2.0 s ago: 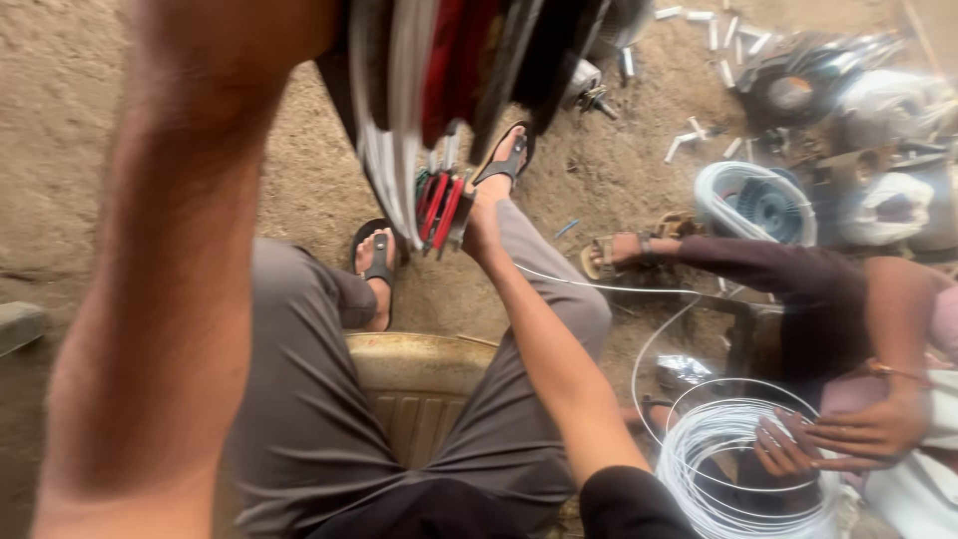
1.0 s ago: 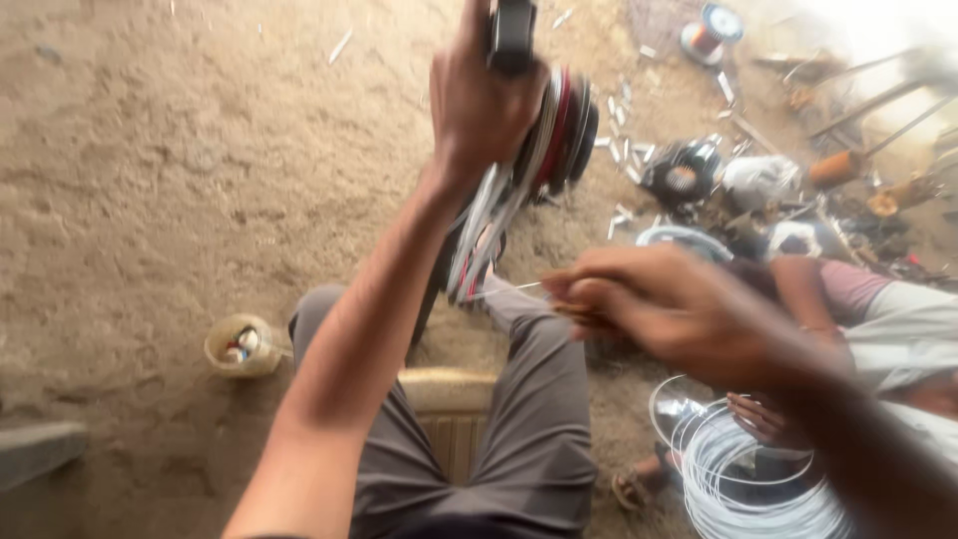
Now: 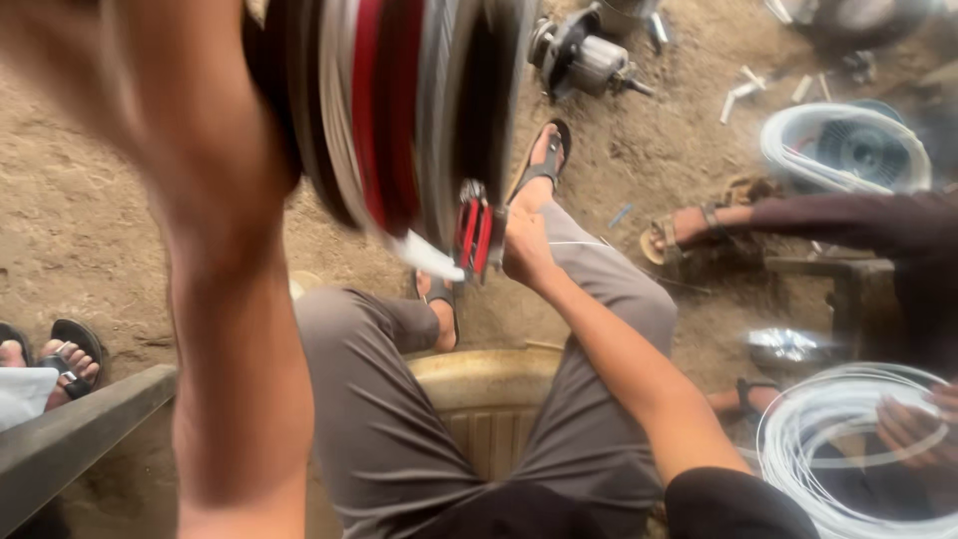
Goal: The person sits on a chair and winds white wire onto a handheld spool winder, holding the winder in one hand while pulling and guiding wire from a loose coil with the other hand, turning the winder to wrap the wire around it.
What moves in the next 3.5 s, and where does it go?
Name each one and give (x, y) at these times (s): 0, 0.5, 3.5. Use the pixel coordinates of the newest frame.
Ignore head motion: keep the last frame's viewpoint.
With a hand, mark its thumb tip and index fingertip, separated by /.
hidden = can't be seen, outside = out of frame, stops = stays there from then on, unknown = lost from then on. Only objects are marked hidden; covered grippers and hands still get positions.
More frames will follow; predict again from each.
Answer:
black spool winder with red and grey discs: (404, 120) (525, 73) (544, 1)
white wire: (576, 244) (853, 405) outside
small brown wire-gripping pad: (546, 211) (510, 349) (542, 415)
right hand: (493, 239)/(477, 216) (511, 354)/(515, 356) (553, 419)/(546, 436)

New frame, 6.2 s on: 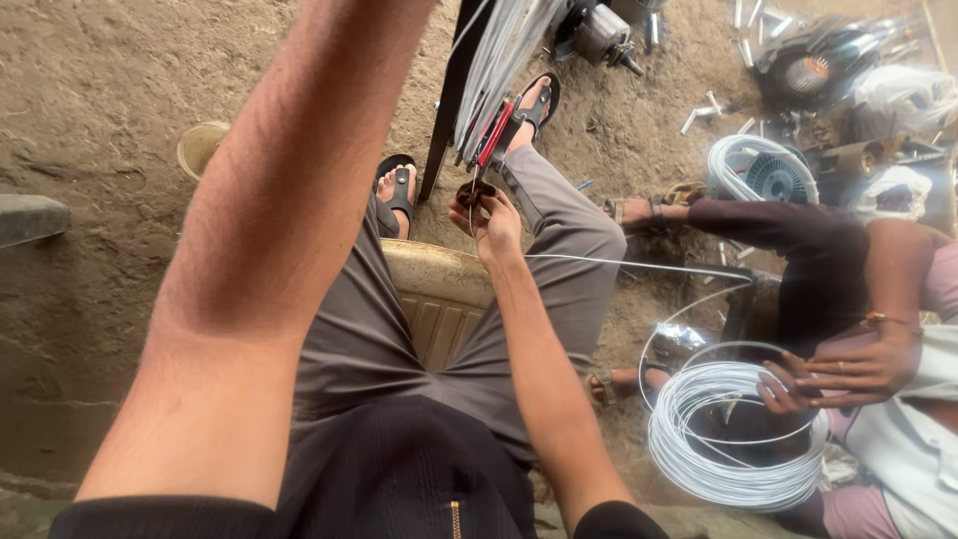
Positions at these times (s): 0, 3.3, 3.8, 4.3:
white wire: (599, 260) (495, 201) (852, 263) (773, 171)
small brown wire-gripping pad: (473, 196) (521, 234) hidden hidden
right hand: (486, 189)/(471, 181) (508, 223)/(524, 247) outside outside

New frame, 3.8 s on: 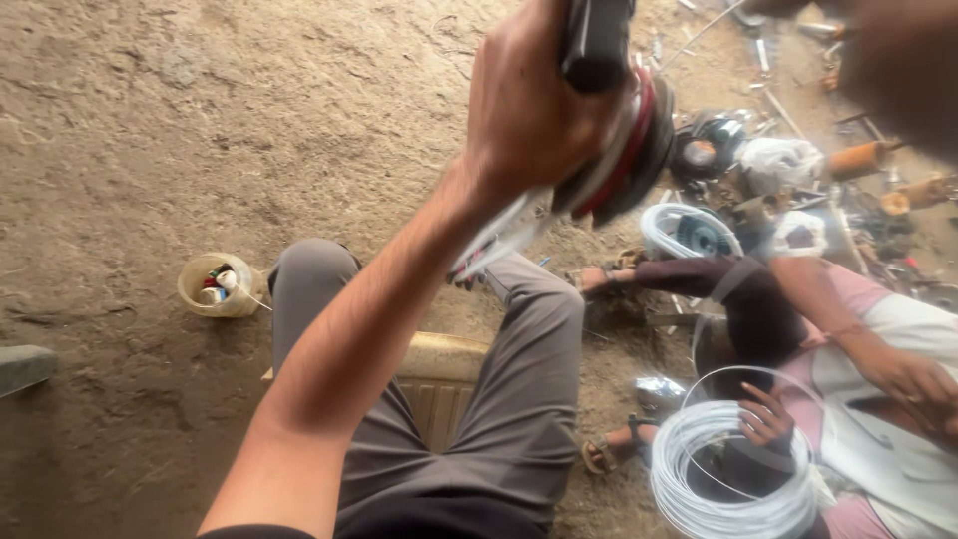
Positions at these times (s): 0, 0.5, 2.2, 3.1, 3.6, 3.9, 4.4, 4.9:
black spool winder with red and grey discs: (606, 142) (600, 94) hidden (531, 66) (540, 74) (545, 78) (552, 85) (563, 84)
white wire: (718, 292) (666, 240) (601, 315) (615, 310) (530, 274) (434, 316) (643, 364) (479, 248)
small brown wire-gripping pad: hidden hidden (445, 294) hidden hidden (437, 286) (538, 286) (534, 262)
left hand: (626, 56)/outside (603, 11)/outside unknown
right hand: (742, 75)/(727, 55) (721, 72)/(715, 53) (443, 301)/(445, 304) (514, 101)/(516, 102) (436, 224)/(434, 221) (435, 276)/(429, 281) (523, 267)/(529, 300) (543, 245)/(521, 271)

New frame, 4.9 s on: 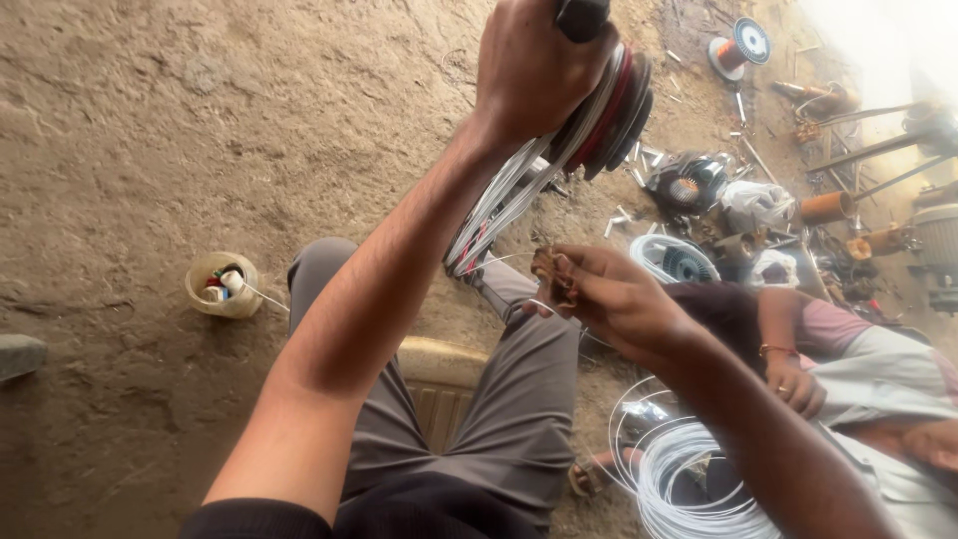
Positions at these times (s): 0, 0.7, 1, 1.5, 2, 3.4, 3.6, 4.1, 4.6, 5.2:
black spool winder with red and grey discs: (584, 120) (550, 212) (539, 231) (547, 236) (547, 236) (544, 238) (551, 231) (586, 239) (586, 250) (557, 111)
white wire: (501, 259) (645, 323) (639, 337) (635, 341) (627, 344) (543, 471) (661, 382) (590, 439) (691, 164) (547, 318)
small brown wire-gripping pad: (551, 274) (516, 309) (509, 333) (501, 347) (480, 368) (483, 355) (499, 349) (587, 347) (767, 125) hidden
left hand: (601, 26)/outside (591, 200)/(534, 25) (556, 268)/(483, 90) (461, 260)/(441, 222) (495, 412)/(508, 427) (505, 218)/(481, 89) (610, 148)/(596, 77) (631, 170)/(596, 98) (634, 220)/(581, 131) (528, 79)/(507, 53)
right hand: (560, 259)/(538, 282) (527, 306)/(503, 309) (516, 331)/(494, 338) (504, 339)/(496, 362) (474, 354)/(472, 377) (487, 334)/(467, 359) (507, 326)/(488, 359) (617, 324)/(586, 347) (797, 112)/(763, 139) (467, 186)/(464, 175)

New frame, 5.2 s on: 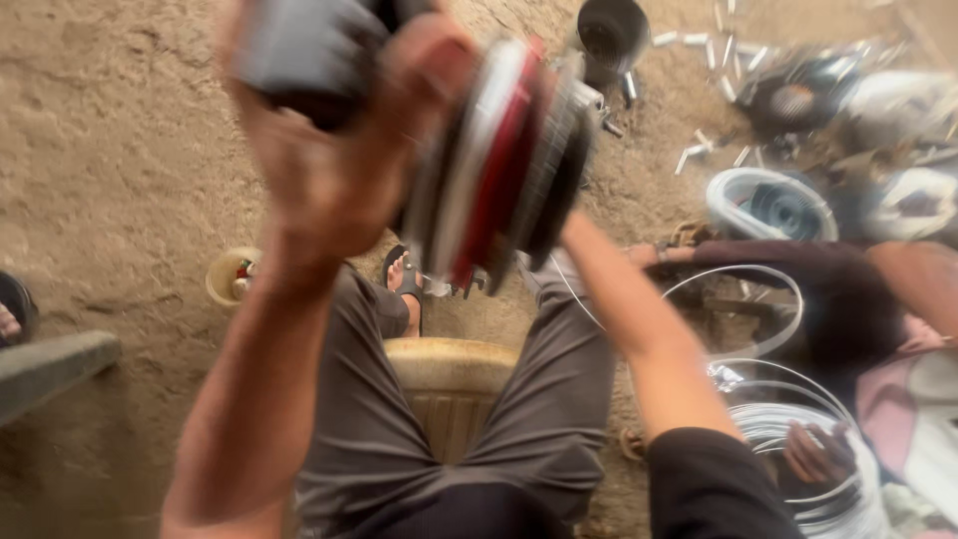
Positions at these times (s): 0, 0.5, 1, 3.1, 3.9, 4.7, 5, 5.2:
black spool winder with red and grey discs: (472, 157) (445, 89) (527, 117) (528, 161) (478, 257) (458, 102) (489, 109) (508, 113)
white wire: (584, 307) (617, 353) (662, 364) (482, 338) (726, 405) (589, 294) (467, 287) (469, 326)
small brown wire-gripping pad: hidden hidden (503, 348) (526, 365) (682, 86) (498, 290) (476, 315) (531, 348)
left hand: (431, 85)/(401, 30) outside outside outside (547, 81)/outside (366, 8)/outside unknown
right hand: (480, 148)/(475, 135) (460, 251)/(454, 242) (494, 338)/(505, 353) (522, 370)/(546, 377) (727, 81)/(799, 55) (469, 256)/(463, 238) (479, 317)/(485, 326) (536, 353)/(541, 346)

